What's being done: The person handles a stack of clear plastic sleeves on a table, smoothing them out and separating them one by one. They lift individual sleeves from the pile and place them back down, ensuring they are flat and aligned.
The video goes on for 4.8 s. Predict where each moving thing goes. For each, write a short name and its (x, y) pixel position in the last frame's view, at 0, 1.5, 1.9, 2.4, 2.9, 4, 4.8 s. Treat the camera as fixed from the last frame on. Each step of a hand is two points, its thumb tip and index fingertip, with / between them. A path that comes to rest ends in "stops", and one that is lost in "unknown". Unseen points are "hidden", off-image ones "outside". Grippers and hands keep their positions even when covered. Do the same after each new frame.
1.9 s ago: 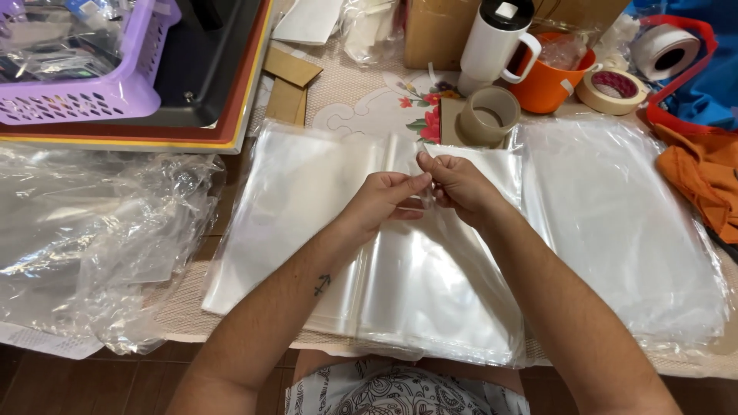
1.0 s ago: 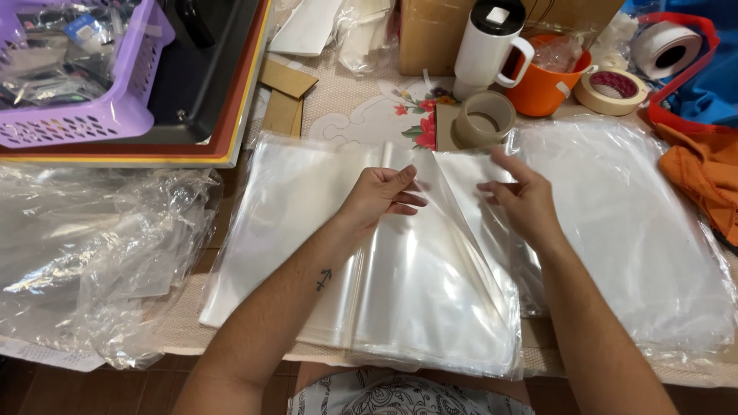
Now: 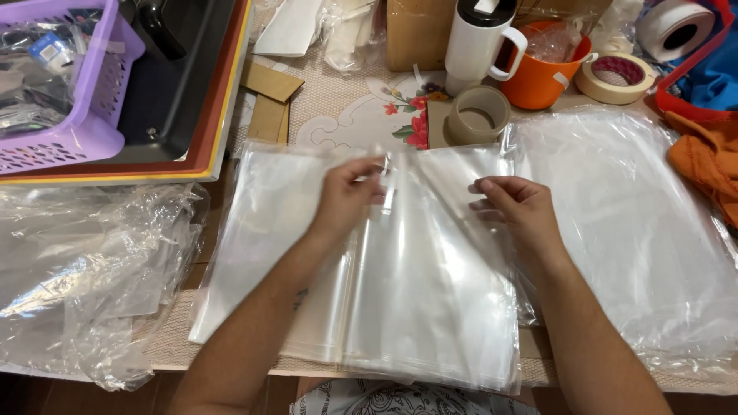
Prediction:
bunch of clear plastic sleeves: (406, 263) (418, 269) (419, 272) (418, 268) (420, 272) (420, 273) (282, 253)
left hand: (377, 176)/(383, 164) (408, 180)/(412, 197) (414, 204)/(414, 216) (408, 201)/(404, 206) (430, 207)/(424, 211) (424, 174)/(427, 203) (249, 157)/(258, 148)
right hand: (481, 183)/(476, 182) (438, 224)/(445, 217) (428, 235)/(444, 233) (456, 205)/(458, 201) (443, 225)/(438, 218) (450, 221)/(469, 177) (460, 218)/(487, 173)

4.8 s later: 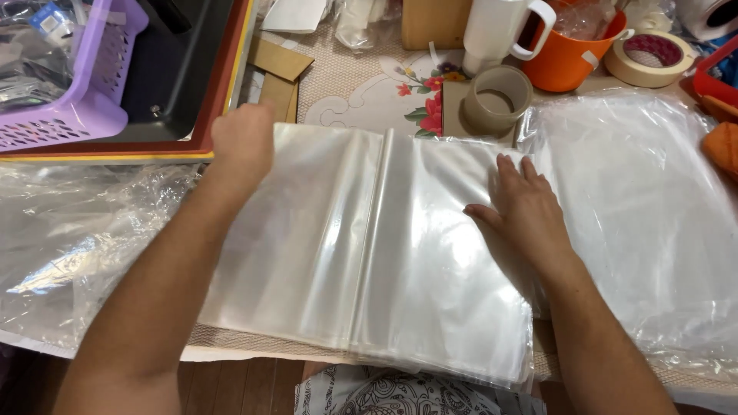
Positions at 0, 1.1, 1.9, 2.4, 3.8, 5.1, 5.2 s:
left hand: (257, 138)/(265, 128) (429, 187)/(428, 173) (443, 180)/(444, 185) (445, 191)/(445, 195) (447, 175)/(441, 183) (448, 192)/(442, 195) (448, 192)/(442, 190)
right hand: (473, 205)/(504, 158) (485, 185)/(502, 151) (493, 183)/(512, 137) (472, 198)/(467, 180) (499, 170)/(498, 169) (493, 189)/(513, 162) (497, 186)/(507, 159)

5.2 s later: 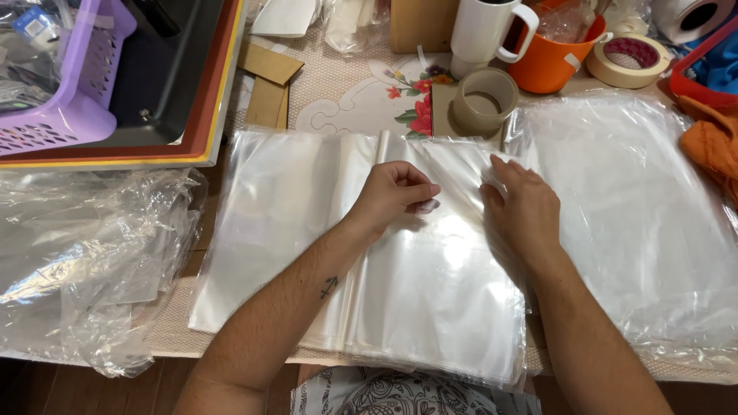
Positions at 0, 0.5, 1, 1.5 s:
left hand: (439, 193)/(433, 192) (440, 165)/(444, 189) (437, 190)/(433, 193) (449, 189)/(446, 197)
right hand: (487, 187)/(496, 160) (461, 200)/(459, 195) (449, 212)/(453, 204) (484, 188)/(502, 148)

